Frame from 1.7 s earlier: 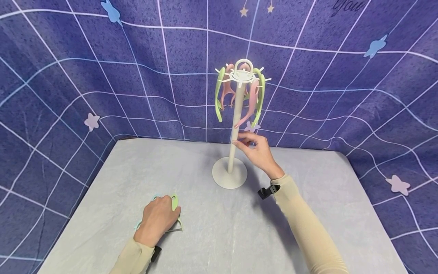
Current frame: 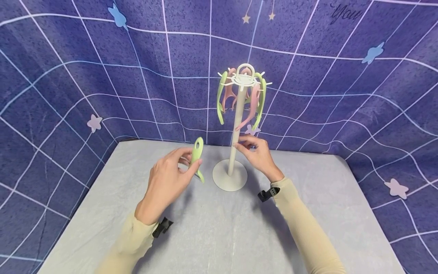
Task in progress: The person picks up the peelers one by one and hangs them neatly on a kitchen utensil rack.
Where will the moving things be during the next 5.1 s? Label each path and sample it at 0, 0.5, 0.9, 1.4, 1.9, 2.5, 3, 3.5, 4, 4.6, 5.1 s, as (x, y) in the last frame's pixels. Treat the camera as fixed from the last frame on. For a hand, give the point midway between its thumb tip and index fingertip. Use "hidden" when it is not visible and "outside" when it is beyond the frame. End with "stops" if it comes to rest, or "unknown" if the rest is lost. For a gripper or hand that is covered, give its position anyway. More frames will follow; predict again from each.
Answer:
green peeler: (196, 158) (212, 122) (216, 104) (221, 102) stops
light blue peeler: (149, 226) (149, 226) (149, 226) (149, 226) (149, 226) (149, 226) (149, 226) (149, 226) (149, 226) (149, 226) (150, 205)
left hand: (194, 157) (209, 122) (214, 106) (219, 104) (220, 106) (206, 121) (195, 152) (184, 173) (170, 189) (146, 207) (146, 215)

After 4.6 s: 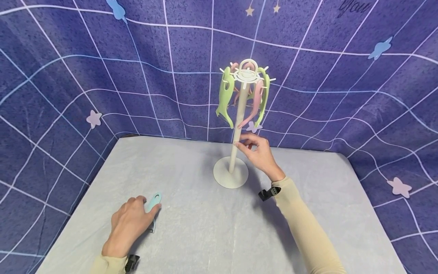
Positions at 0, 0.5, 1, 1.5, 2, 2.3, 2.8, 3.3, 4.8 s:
light blue peeler: (151, 208) (152, 208) (152, 208) (158, 207) (169, 203) (180, 189) (205, 165) (229, 127) (239, 105)
left hand: (148, 204) (147, 212) (148, 214) (153, 212) (166, 204) (177, 191) (203, 167) (223, 134) (234, 112)

